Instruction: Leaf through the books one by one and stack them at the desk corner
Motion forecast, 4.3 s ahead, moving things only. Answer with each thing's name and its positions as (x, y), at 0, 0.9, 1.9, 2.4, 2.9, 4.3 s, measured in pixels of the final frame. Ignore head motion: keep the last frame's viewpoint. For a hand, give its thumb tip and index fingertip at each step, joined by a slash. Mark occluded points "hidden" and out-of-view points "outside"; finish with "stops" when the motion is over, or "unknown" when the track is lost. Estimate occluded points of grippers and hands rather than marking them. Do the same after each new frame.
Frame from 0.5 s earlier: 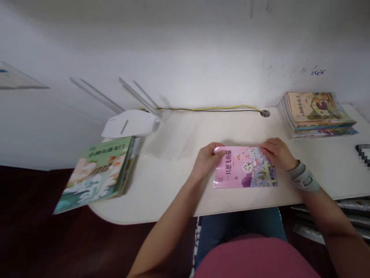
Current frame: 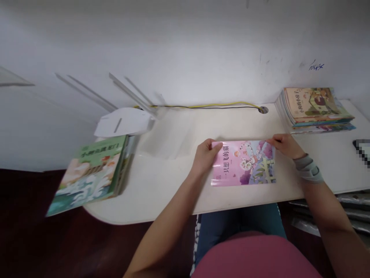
pink picture book: (243, 163) (246, 172) (260, 178) (346, 95) (328, 97) (320, 112)
left hand: (222, 145)/(217, 148) (224, 146)/(219, 145) (222, 169)/(216, 162) (295, 102)/(293, 98) (292, 103)/(287, 100) (169, 150)/(170, 150)
right hand: (265, 139)/(277, 148) (268, 145)/(266, 142) (270, 139)/(265, 136) (266, 137)/(263, 139) (265, 137)/(262, 140) (269, 140)/(267, 140)

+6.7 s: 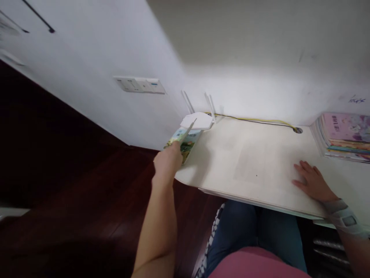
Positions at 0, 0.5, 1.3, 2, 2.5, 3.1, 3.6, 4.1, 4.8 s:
green picture book: (180, 141) (273, 157) (255, 159) (254, 158) (254, 159) (260, 160) (262, 159) (263, 160) (258, 161)
left hand: (178, 150)/(178, 148) (259, 152)/(261, 147) (239, 160)/(237, 150) (237, 157)/(238, 154) (224, 157)/(226, 145) (275, 169)/(287, 158) (286, 177)/(290, 172) (288, 186)/(293, 179) (286, 153)/(281, 149)
right hand: (295, 179)/(295, 166) (294, 178)/(294, 165) (297, 177)/(295, 166) (252, 181)/(256, 174) (256, 174)/(257, 179) (290, 174)/(297, 164) (294, 173)/(296, 165) stops

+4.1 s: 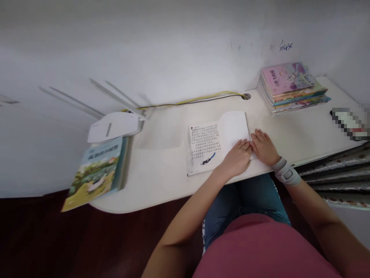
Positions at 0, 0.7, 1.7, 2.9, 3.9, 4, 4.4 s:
left hand: (248, 158)/(252, 149) (239, 127)/(234, 123) (213, 138)/(205, 129) (190, 150)/(184, 139) (192, 151)/(183, 139) (192, 151)/(185, 140) (195, 152)/(190, 141)
right hand: (251, 143)/(251, 135) (250, 144)/(251, 135) (248, 145)/(251, 135) (237, 157)/(234, 146) (227, 169)/(231, 150) stops

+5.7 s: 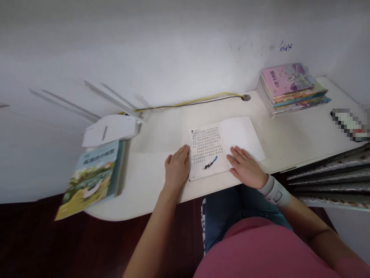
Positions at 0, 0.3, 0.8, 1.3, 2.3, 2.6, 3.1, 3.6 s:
left hand: (186, 156)/(189, 147) (187, 155)/(189, 147) (189, 154)/(191, 146) (213, 152)/(215, 141) (199, 151)/(192, 144) (200, 151)/(194, 144) (201, 152)/(195, 144) (191, 152)/(195, 145)

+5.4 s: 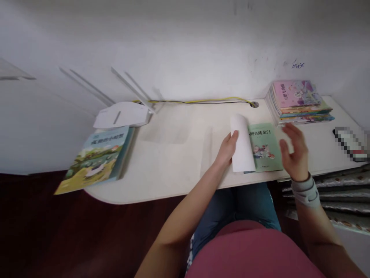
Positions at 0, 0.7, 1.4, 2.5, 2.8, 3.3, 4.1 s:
green picture book: (256, 147) (251, 147) (249, 148) (251, 150) (251, 151) (251, 151) (249, 153)
clear plastic book cover: (223, 148) (219, 149) (218, 150) (218, 152) (218, 153) (217, 154) (210, 157)
left hand: (239, 130)/(243, 134) (216, 153)/(212, 141) (229, 161)/(226, 145) (222, 140)/(215, 130) (222, 140)/(214, 129) (222, 140)/(213, 129) (212, 145)/(207, 134)
right hand: (280, 142)/(278, 126) (231, 157)/(232, 143) (229, 152)/(227, 143) (236, 137)/(236, 130) (236, 138)/(236, 132) (236, 139)/(237, 133) (234, 157)/(238, 136)

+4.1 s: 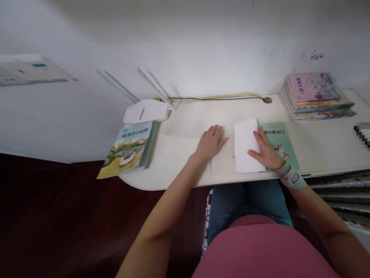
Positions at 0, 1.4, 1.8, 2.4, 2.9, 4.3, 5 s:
green picture book: (263, 147) (260, 147) (259, 143) (258, 144) (256, 144) (257, 150) (248, 154)
clear plastic book cover: (224, 150) (221, 152) (219, 150) (218, 151) (215, 151) (212, 159) (248, 154)
left hand: (226, 139)/(221, 128) (216, 144)/(214, 135) (215, 144)/(214, 134) (215, 144)/(214, 134) (216, 144)/(214, 135) (208, 143)/(207, 151) (247, 153)/(242, 136)
right hand: (248, 151)/(252, 130) (247, 147)/(250, 128) (244, 145)/(248, 127) (243, 145)/(246, 129) (242, 148)/(245, 132) (246, 184)/(246, 156) (271, 150)/(271, 141)

